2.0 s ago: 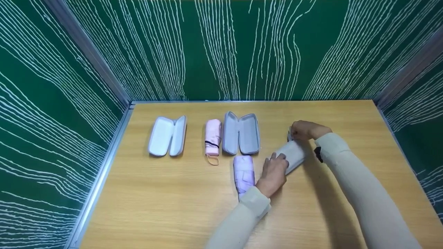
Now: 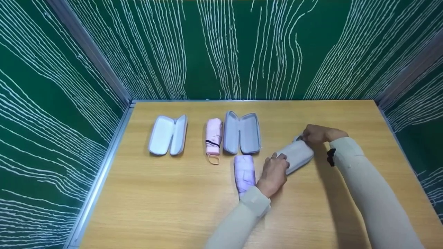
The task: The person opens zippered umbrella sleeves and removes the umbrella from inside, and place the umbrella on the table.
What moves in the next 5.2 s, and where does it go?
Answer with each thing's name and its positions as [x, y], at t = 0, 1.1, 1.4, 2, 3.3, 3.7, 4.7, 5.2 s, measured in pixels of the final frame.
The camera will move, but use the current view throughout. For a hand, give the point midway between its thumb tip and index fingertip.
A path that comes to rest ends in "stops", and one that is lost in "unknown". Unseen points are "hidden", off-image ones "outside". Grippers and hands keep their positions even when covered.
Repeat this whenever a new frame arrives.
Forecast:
right hand: [312, 138] [309, 141] [309, 141] [312, 140] [327, 149] [328, 150] [327, 154] [324, 157]

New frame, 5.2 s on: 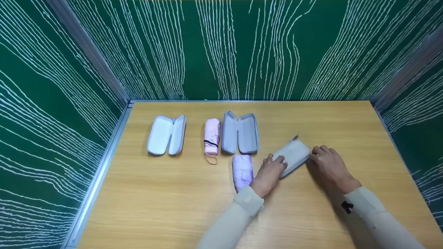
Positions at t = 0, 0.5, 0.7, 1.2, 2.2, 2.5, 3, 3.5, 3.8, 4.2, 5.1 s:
right hand: [321, 157] [317, 159] [316, 160] [315, 161] [310, 164] [309, 165] [308, 167] [308, 168] [308, 169] [309, 172] [310, 176]

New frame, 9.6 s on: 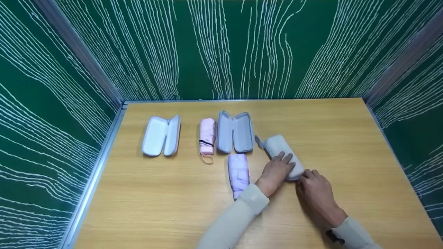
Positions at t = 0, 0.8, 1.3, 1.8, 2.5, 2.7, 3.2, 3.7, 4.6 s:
left hand: [297, 165] [299, 165] [300, 165] [301, 165] [292, 159] stops

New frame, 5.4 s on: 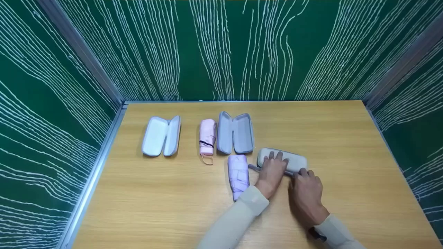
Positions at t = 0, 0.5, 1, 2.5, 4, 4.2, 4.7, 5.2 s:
left hand: [291, 161] [291, 161] [291, 162] [287, 160] [278, 153] [286, 162] stops
right hand: [305, 177] [301, 176] [297, 174] [289, 174] [287, 175] [288, 173] [298, 164] [298, 162]

